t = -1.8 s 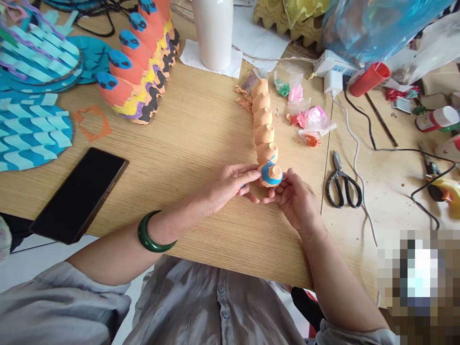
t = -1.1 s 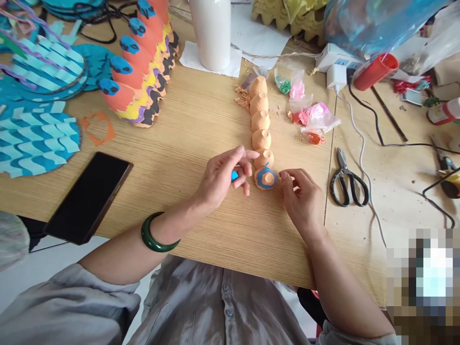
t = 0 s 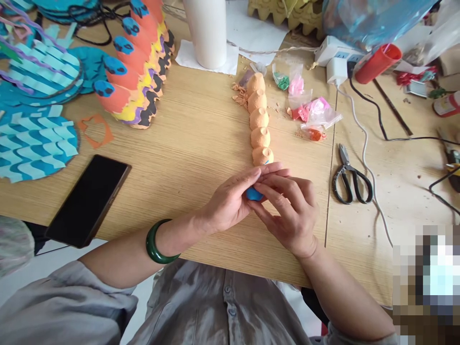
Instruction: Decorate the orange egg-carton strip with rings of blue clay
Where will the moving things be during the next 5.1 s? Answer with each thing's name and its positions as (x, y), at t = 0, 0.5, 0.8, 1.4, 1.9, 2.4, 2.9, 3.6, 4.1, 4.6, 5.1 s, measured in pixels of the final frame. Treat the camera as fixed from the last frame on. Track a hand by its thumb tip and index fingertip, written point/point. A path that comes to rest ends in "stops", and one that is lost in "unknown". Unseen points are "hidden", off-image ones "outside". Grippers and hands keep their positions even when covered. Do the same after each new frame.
lump of blue clay: (254, 194) (290, 184) (290, 177) (307, 173) (273, 194) (307, 175) (267, 184) (288, 183) (248, 152) (251, 157) (253, 156)
left hand: (264, 167)/(285, 166) (262, 170)/(290, 167) (254, 160)/(290, 167) (258, 190)/(279, 149) (264, 185)/(281, 149) (264, 175)/(273, 142) (268, 180)/(268, 136) (275, 195)/(287, 154) (255, 163)/(254, 136) (256, 168)/(254, 139) (255, 168)/(264, 135)
right hand: (252, 196)/(259, 186) (282, 190)/(288, 176) (284, 180)/(290, 169) (297, 177)/(300, 164) (269, 203)/(271, 191) (304, 179)/(300, 166) (270, 193)/(264, 180) (297, 170)/(274, 190) (342, 157)/(286, 149) (366, 178)/(306, 138) (375, 179)/(322, 133)

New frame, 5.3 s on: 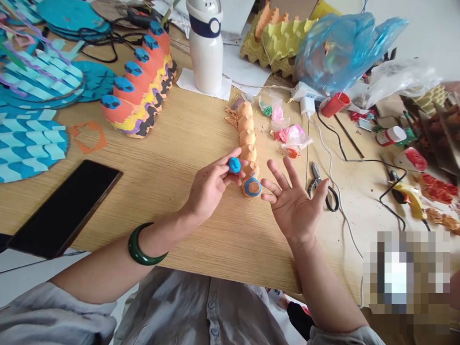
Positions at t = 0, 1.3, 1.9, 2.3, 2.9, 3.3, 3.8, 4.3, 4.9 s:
lump of blue clay: (234, 165) (255, 187) (256, 191) (252, 184) (259, 191) stops
left hand: (228, 162)/(242, 149) (258, 194)/(264, 180) (257, 199)/(270, 187) (253, 190)/(262, 178) (259, 190)/(266, 185) (258, 185)/(265, 181) (258, 184)/(263, 177) (262, 191)/(263, 181) (261, 188)/(259, 184)
right hand: (333, 175)/(282, 155) (330, 175)/(282, 163) (325, 183)/(279, 161) (326, 173)/(280, 162) (271, 194)/(268, 204) (260, 192)/(262, 202) (259, 196)/(260, 195) (262, 192)/(263, 192) (257, 194)/(260, 184)

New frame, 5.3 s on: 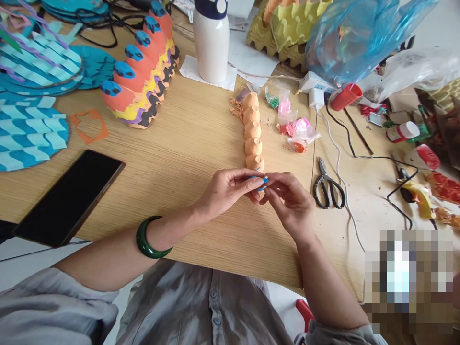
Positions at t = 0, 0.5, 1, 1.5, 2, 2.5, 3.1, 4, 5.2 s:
orange egg-carton strip: (253, 140) (253, 140) (253, 140) (253, 140) (253, 140) (253, 140) (253, 140) (267, 131) (266, 134)
lump of blue clay: (262, 181) (261, 185) (241, 166) (237, 171) (233, 176) (235, 179) (237, 181) hidden (246, 178)
left hand: (267, 180)/(267, 178) (267, 180)/(270, 180) (253, 165)/(255, 161) (255, 162)/(258, 159) (252, 160)/(252, 166) (245, 168)/(249, 165) (253, 173)/(253, 174) (271, 169)/(265, 186) (276, 171)/(270, 181)
right hand: (264, 191)/(266, 176) (265, 190)/(263, 186) (280, 177)/(271, 178) (278, 178)/(270, 175) (278, 177)/(275, 178) (280, 171)/(275, 177) (289, 166)/(279, 175) (275, 185)/(278, 178) (292, 178)/(294, 166)

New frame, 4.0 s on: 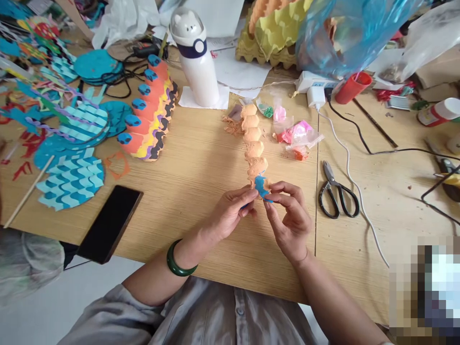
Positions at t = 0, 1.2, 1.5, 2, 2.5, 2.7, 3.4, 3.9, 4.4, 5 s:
orange egg-carton strip: (254, 149) (253, 153) (252, 152) (255, 155) (261, 155) (264, 157) (266, 157) (268, 157) (270, 157) (273, 158)
left hand: (257, 190)/(257, 204) (260, 194)/(259, 201) (258, 191)/(252, 203) (262, 200)/(262, 203) (257, 201)/(265, 199) (264, 201)/(262, 202) (263, 199)/(260, 200) (265, 203)/(255, 199) (268, 206)/(256, 194) (260, 196)/(258, 195)
right hand: (266, 203)/(265, 199) (281, 196)/(282, 183) (275, 186)/(268, 199) (275, 193)/(271, 203) (277, 193)/(272, 203) (275, 194)/(269, 205) (273, 195)/(268, 206) (269, 198)/(264, 209) (266, 193)/(261, 205) (270, 194)/(264, 204)

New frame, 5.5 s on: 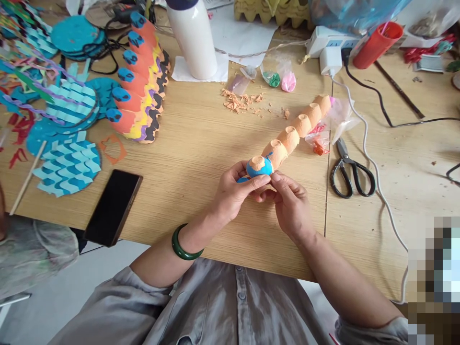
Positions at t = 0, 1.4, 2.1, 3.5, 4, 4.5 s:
orange egg-carton strip: (290, 138) (278, 134) (275, 134) (262, 132) stops
lump of blue clay: (242, 180) (240, 183) (239, 182) (246, 189) (245, 186) (245, 184)
left hand: (273, 176)/(261, 174) (267, 173)/(266, 181) (267, 171)/(259, 186) (264, 166)/(265, 186) (266, 170)/(267, 185) (274, 185)/(276, 179)
right hand: (272, 173)/(265, 187) (281, 165)/(278, 180) (277, 168)/(275, 179) (280, 165)/(280, 178) (280, 164)/(281, 177) (284, 163)/(282, 180)

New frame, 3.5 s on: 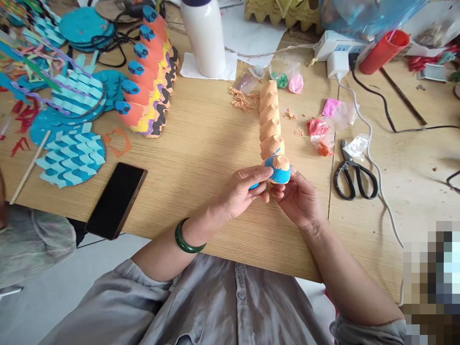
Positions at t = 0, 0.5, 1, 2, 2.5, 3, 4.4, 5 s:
orange egg-carton strip: (272, 130) (273, 129) (275, 129) (296, 136) (298, 136) (291, 133) (258, 129) (262, 132)
left hand: (273, 164)/(272, 184) (275, 168)/(275, 184) (283, 183)/(284, 178) (280, 176)/(276, 172) (287, 181)/(279, 161) (280, 175)/(277, 158) (282, 181)/(278, 164) (277, 176)/(280, 160)
right hand: (288, 165)/(286, 177) (288, 163)/(287, 176) (293, 162)/(289, 179) (285, 171)/(272, 180) (288, 165)/(280, 182) (289, 165)/(280, 176) (279, 168)/(277, 175) (298, 162)/(292, 180)

